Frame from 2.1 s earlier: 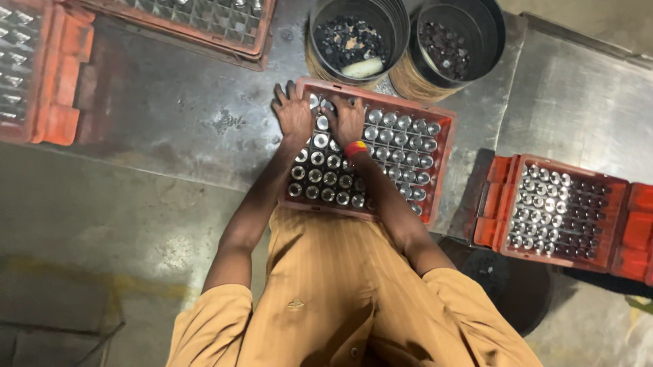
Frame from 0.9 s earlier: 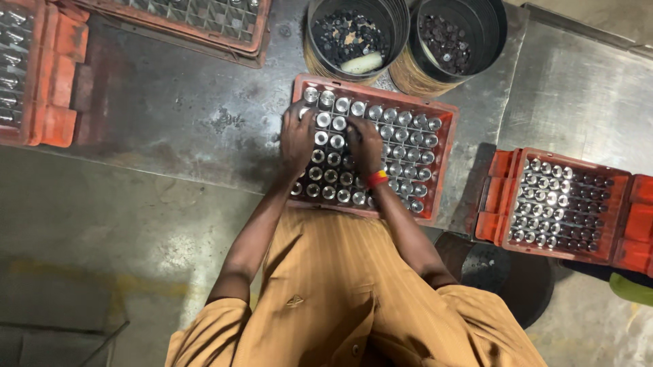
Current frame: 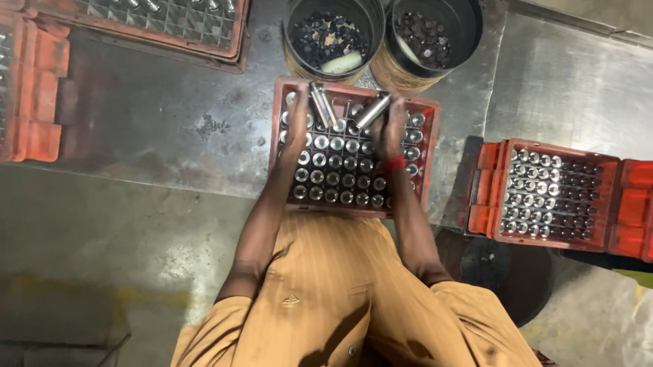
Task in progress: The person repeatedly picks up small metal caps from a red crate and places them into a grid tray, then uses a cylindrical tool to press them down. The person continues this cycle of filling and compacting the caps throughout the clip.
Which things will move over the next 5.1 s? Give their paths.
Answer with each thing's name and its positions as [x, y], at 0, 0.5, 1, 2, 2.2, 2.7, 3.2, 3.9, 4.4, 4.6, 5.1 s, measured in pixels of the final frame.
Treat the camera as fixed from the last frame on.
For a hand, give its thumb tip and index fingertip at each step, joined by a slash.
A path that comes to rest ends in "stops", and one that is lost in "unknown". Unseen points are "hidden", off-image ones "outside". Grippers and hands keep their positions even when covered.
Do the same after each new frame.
steel cylinder: [372, 111] [341, 107] stops
steel cylinder: hidden hidden hidden hidden hidden hidden hidden [286, 120] [292, 118] [296, 116] [297, 127]
steel cylinder: hidden hidden hidden hidden hidden hidden hidden [302, 122] [307, 121] [310, 120] [324, 132]
left hand: [309, 85]/[313, 83] [329, 118]/[331, 106] [364, 106]/[352, 92] [383, 113]/[379, 105] [386, 113]/[374, 106] [377, 122]/[384, 100] [337, 130]/[340, 124] [299, 142]/[299, 136] [298, 121]/[286, 99] [306, 115]/[291, 89] [302, 135]/[297, 119]
right hand: [405, 96]/[384, 84] [357, 117]/[354, 107] [362, 111]/[368, 100] [387, 115]/[399, 102] [396, 117]/[403, 106] [393, 129]/[401, 113] [416, 111]/[421, 104] [409, 135]/[413, 121] [301, 124]/[303, 112] [302, 118]/[311, 113] [316, 133]/[327, 122]

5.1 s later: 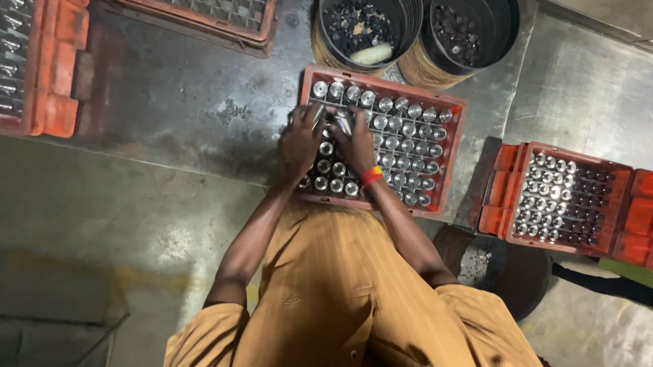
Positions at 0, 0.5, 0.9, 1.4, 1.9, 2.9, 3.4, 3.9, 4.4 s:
steel cylinder: [343, 123] [336, 119] [331, 115] [324, 111] [324, 111] hidden hidden hidden hidden
steel cylinder: hidden [346, 113] [345, 112] [338, 118] [336, 115] [333, 110] hidden hidden hidden
steel cylinder: hidden [361, 117] [396, 121] [368, 118] [361, 118] [348, 116] hidden hidden hidden
left hand: [320, 125]/[316, 109] [356, 116]/[345, 94] [336, 84]/[338, 83] [339, 124]/[347, 112] [381, 125]/[373, 113] [396, 124]/[396, 113] [396, 135]/[389, 123] [368, 141]/[373, 136] [334, 147]/[338, 139]
right hand: [335, 124]/[347, 113] [356, 117]/[363, 110] [411, 107]/[410, 99] [377, 128]/[377, 117] [400, 125]/[405, 118] [407, 129]/[417, 120] [421, 134]/[432, 122] [417, 133]/[429, 122] [431, 148]/[437, 140]

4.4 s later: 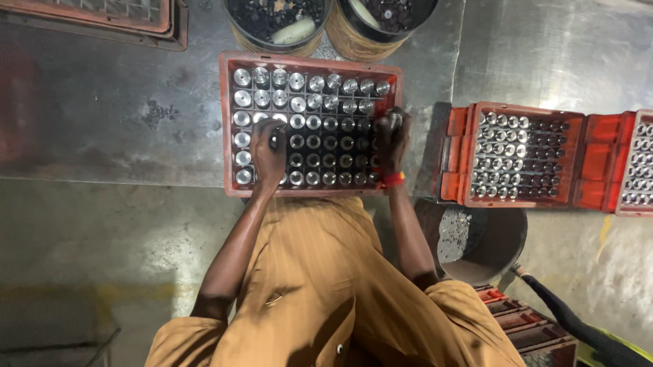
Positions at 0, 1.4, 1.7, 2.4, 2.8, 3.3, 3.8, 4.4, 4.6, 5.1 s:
steel cylinder: hidden [260, 131] [250, 111] hidden hidden hidden hidden hidden hidden hidden
steel cylinder: hidden [310, 123] [270, 115] hidden hidden hidden hidden hidden hidden hidden
steel cylinder: hidden hidden hidden [339, 117] [303, 119] hidden hidden hidden hidden hidden
left hand: [280, 133]/[282, 124] [256, 112]/[259, 107] [251, 135]/[256, 111] [256, 90]/[267, 84] [278, 138]/[288, 115] [317, 107]/[314, 106] [317, 133]/[310, 116] [341, 123]/[343, 110] [344, 101]/[337, 101] [328, 122]/[328, 118]
right hand: [382, 119]/[388, 110] [302, 107]/[303, 105] [276, 129]/[274, 113] [342, 107]/[341, 101] [308, 129]/[307, 118] [327, 121]/[332, 116] [341, 123]/[345, 118] [354, 126]/[359, 118] [373, 123]/[377, 117] [358, 142]/[359, 126]

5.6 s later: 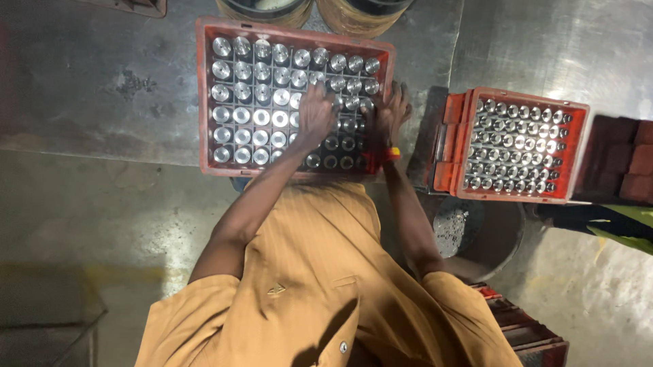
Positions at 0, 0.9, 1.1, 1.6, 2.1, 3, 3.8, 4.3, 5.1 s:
red crate of metal cylinders: [293, 100] [293, 100] [293, 100] [302, 110] [304, 116] [331, 112] [335, 103] [339, 107] [341, 101]
left hand: [343, 106]/[332, 97] [314, 122]/[320, 112] [241, 108]/[223, 96] [235, 112]/[228, 115] [236, 124]/[230, 121] [253, 110]/[246, 113] [255, 95]/[244, 102] [258, 103]/[241, 91] [273, 116]/[257, 97]
right hand: [362, 105]/[371, 89] [375, 133]/[378, 118] [382, 134]/[392, 119] [397, 119]/[394, 126] [395, 124]/[396, 136] [412, 113]/[405, 123] [415, 100]/[408, 114] [426, 97]/[429, 102] [280, 119]/[283, 106]

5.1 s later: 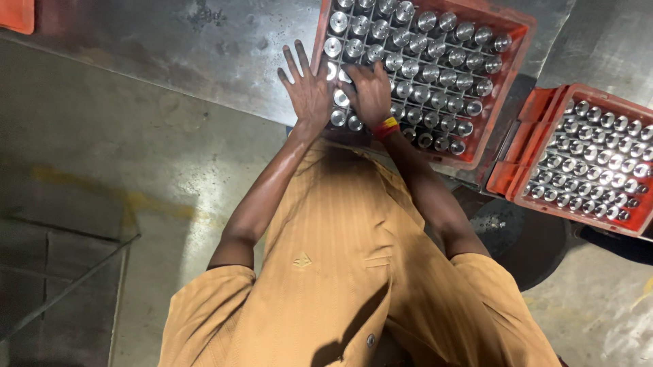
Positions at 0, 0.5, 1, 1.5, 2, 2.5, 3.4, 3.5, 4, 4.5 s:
steel cylinder: [347, 74] [381, 78] [350, 76] [348, 74] [348, 74] [348, 74] hidden hidden hidden hidden
left hand: [334, 78]/[322, 55] [322, 65]/[316, 55] [320, 103]/[332, 76] [331, 95]/[322, 79] [325, 92]/[320, 76] [308, 116]/[325, 106] [333, 99]/[332, 96] [326, 122]/[324, 108] [344, 93]/[347, 79] [364, 72]/[360, 64]
right hand: [341, 82]/[348, 68] [396, 64]/[396, 58] [350, 98]/[348, 82] [334, 102]/[338, 94] [360, 103]/[363, 91] [349, 123]/[349, 114] [361, 115]/[363, 102] [349, 128]/[350, 111] [384, 91]/[388, 82] [413, 85]/[418, 78]

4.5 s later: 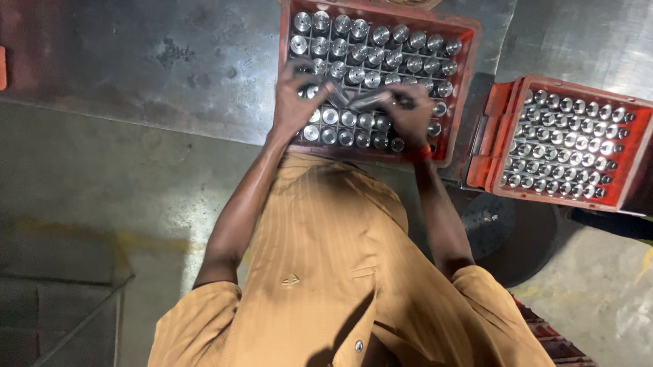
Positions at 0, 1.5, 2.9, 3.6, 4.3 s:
left hand: [332, 88]/[327, 81] [330, 131]/[326, 114] [293, 104]/[297, 92] [343, 116]/[343, 108] [363, 77]/[362, 79]
right hand: [380, 94]/[384, 87] [357, 122]/[363, 116] [397, 117]/[392, 105] [388, 115]/[387, 106] [466, 98]/[438, 84]

